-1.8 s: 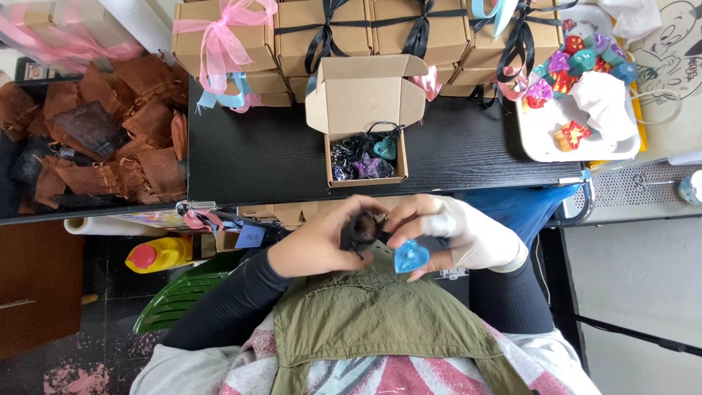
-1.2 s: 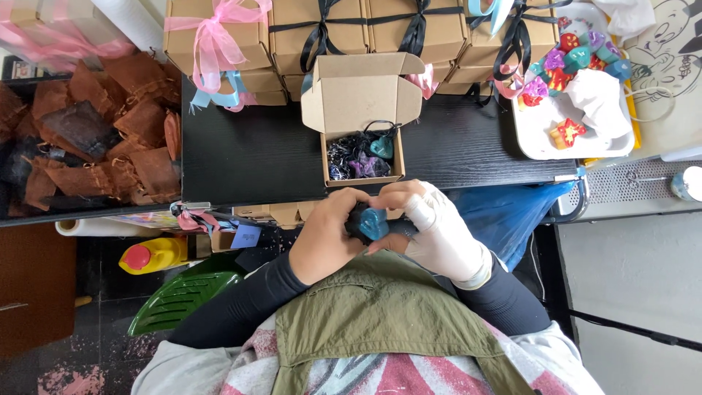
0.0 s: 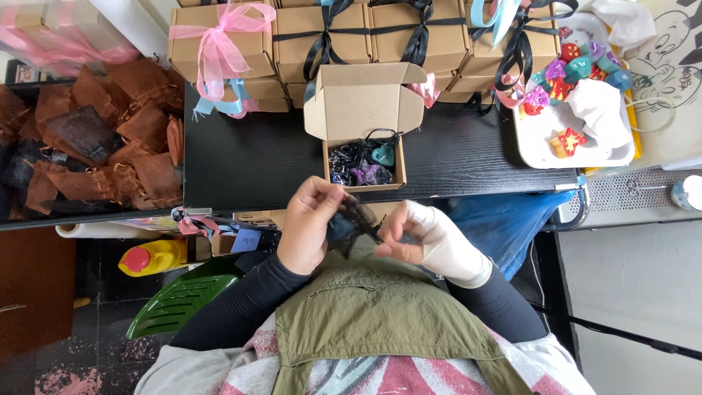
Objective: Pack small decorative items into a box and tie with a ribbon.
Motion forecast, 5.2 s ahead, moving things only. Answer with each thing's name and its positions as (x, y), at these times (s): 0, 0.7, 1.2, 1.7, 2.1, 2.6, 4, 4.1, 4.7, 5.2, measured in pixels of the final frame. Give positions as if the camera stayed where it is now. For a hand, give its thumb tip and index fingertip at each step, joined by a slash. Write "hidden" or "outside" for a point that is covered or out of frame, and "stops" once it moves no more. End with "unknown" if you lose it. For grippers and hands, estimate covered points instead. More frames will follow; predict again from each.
blue heart-shaped trinket: (339, 228) (360, 206) (356, 160) (349, 167) hidden hidden (345, 159) (345, 159) (345, 159) (346, 170)
black organza drawstring pouch: (349, 225) (372, 198) (365, 150) (355, 155) (354, 155) (360, 153) (351, 153) (351, 153) (347, 157) (350, 166)
left hand: (338, 189)/(336, 193) (336, 167)/(326, 165) (352, 192)/(346, 188) (350, 198)/(343, 193) (351, 173)/(345, 146) (348, 160)/(355, 155) (330, 148)/(337, 143) (336, 152)/(340, 143) (308, 161)/(306, 124) (355, 212)/(326, 134)
right hand: (386, 252)/(399, 239) (360, 201)/(361, 185) (351, 152)/(365, 138) (342, 157)/(364, 139) (396, 146)/(408, 139) (385, 185)/(398, 143) (374, 180)/(396, 149) (374, 178)/(395, 148) (416, 164)/(438, 125) (409, 186)/(410, 131)

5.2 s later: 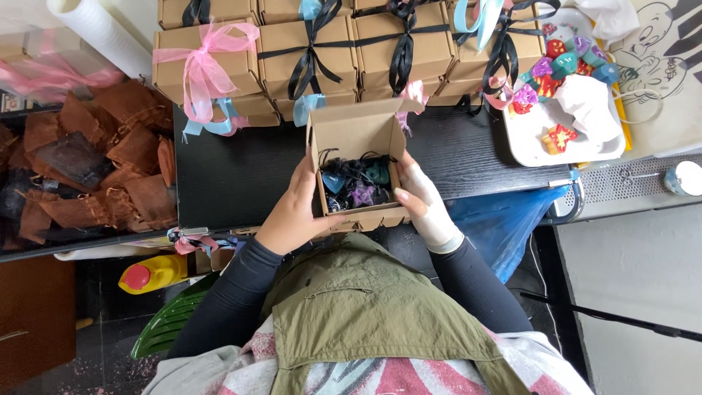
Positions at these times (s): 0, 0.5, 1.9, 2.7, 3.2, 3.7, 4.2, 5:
black organza drawstring pouch: (336, 177) (331, 178) (334, 189) (336, 193) (331, 193) (336, 195) hidden hidden
small kraft cardboard box: (358, 182) (356, 184) (359, 195) (364, 201) (358, 206) (364, 199) (361, 203) (363, 210)
left hand: (344, 222)/(310, 146) (343, 217)/(315, 150) (335, 221)/(317, 160) (345, 231)/(317, 167) (332, 227)/(308, 166) (344, 228)/(320, 166) (337, 211)/(325, 174) (348, 229)/(333, 185)
right hand: (395, 194)/(393, 138) (391, 197)/(400, 155) (413, 177)/(406, 153) (406, 193)/(413, 180) (404, 211)/(396, 209) (412, 192)/(411, 146) (424, 220)/(401, 165) (384, 253)/(402, 174)

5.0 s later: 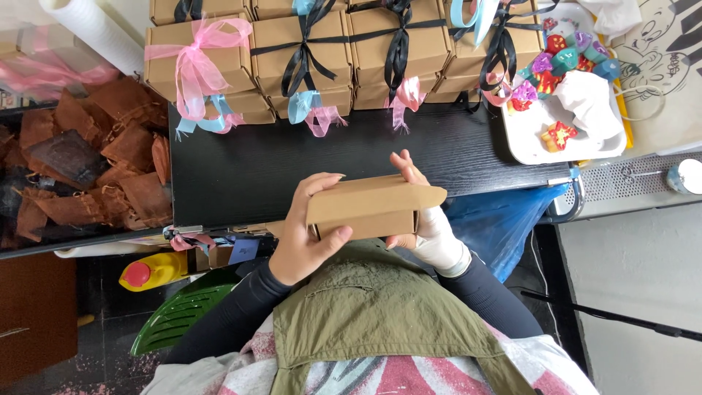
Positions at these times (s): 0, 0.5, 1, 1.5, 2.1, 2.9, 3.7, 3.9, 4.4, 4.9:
small kraft cardboard box: (364, 208) (368, 209) (357, 208) (350, 185) (341, 181) (334, 179) (339, 179) (343, 184) (351, 196) (354, 199)
left hand: (349, 227)/(334, 183) (357, 237)/(315, 164) (341, 229)/(303, 161) (342, 206)/(293, 141) (359, 205)/(371, 186) (348, 204)/(351, 190) (309, 198)/(316, 149) (320, 213)/(320, 163) (339, 219)/(326, 187) (341, 221)/(291, 155)
right hand: (385, 251)/(404, 171) (413, 181)/(392, 161) (398, 198)/(376, 180) (387, 162)/(374, 149) (382, 169)/(369, 153) (361, 193)/(352, 170) (371, 205)/(349, 168) (372, 210)/(363, 169) (381, 214)/(388, 171) (376, 213)/(397, 148)

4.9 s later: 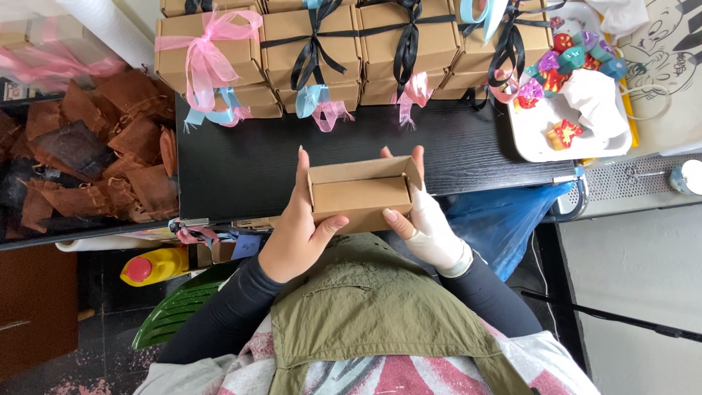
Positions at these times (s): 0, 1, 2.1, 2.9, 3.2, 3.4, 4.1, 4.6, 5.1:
small kraft cardboard box: (361, 199) (358, 204) (363, 166) (370, 160) stops
pink satin ribbon: hidden hidden (191, 238) (191, 242) (188, 240) (185, 243) (185, 242) (165, 245) (209, 244)
left hand: (348, 220)/(299, 153) (344, 216)/(315, 155) (339, 222)/(338, 202) (185, 239)/(176, 246) (176, 246)/(172, 250) (175, 241)/(167, 246) (181, 252)/(173, 257) (149, 230)/(138, 245) (348, 270)/(338, 260)
right hand: (383, 213)/(405, 149) (389, 220)/(410, 156) (366, 207)/(368, 172) (376, 177)/(378, 166) (377, 178)/(377, 167) (376, 178)/(376, 166) (377, 179)/(377, 167) (378, 180)/(381, 164) (350, 271)/(326, 244)

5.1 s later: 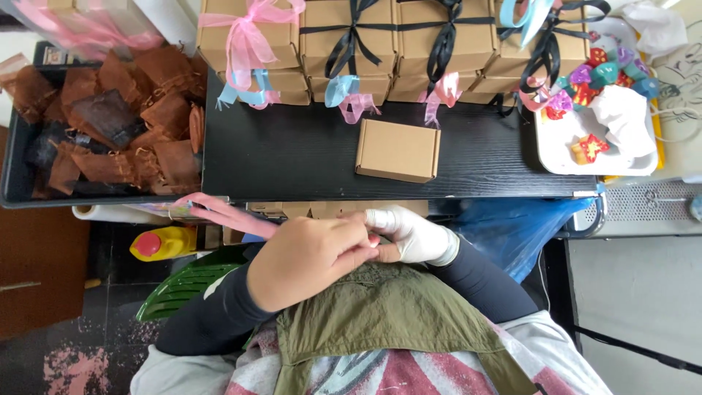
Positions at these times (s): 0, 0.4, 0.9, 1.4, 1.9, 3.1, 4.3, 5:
small kraft cardboard box: (397, 151) (397, 151) (397, 151) (397, 151) (397, 151) (360, 191) (357, 181) (357, 181)
pink satin ribbon: (239, 218) (386, 210) (395, 200) (403, 235) (372, 206) hidden (411, 178) (413, 171)
left hand: (371, 257)/(362, 247) (353, 214)/(330, 209) (331, 190)/(321, 191) (314, 264)/(324, 255) (258, 208)/(268, 169) (333, 180)/(329, 146) (328, 164)/(295, 90) (385, 235)/(394, 147)
right hand: (368, 261)/(346, 233) (430, 217)/(416, 200) (496, 206)/(504, 182) (537, 236)/(520, 196) (477, 211)/(473, 188) (460, 202)/(421, 143) (455, 178)/(468, 151) (462, 154)/(444, 154)

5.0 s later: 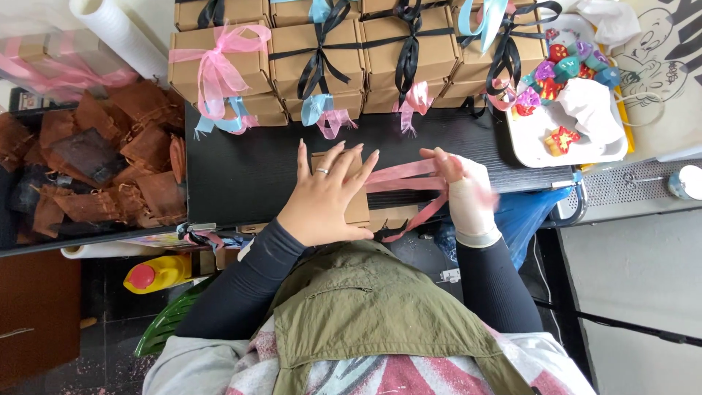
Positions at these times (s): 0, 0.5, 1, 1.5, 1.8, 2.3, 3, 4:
small kraft cardboard box: (341, 192) (341, 192) (341, 192) (344, 191) (349, 190) (348, 191) (373, 192) (378, 206)
pink satin ribbon: (395, 176) (409, 175) (418, 179) (404, 172) (378, 168) (362, 187) (371, 185) (375, 205)
left hand: (375, 241)/(374, 154) (367, 234)/(388, 169) (365, 233)/(385, 177) (387, 223)/(380, 171) (378, 186)/(382, 154) (365, 176)/(367, 139) (352, 188)/(350, 144) (341, 190)/(344, 160)
right hand: (441, 154)/(425, 155) (467, 152)/(459, 168) (493, 157)/(481, 150) (408, 249)/(388, 206) (310, 289)/(303, 280) (380, 149)/(379, 127) (395, 182)/(405, 180) (413, 212)/(401, 226)

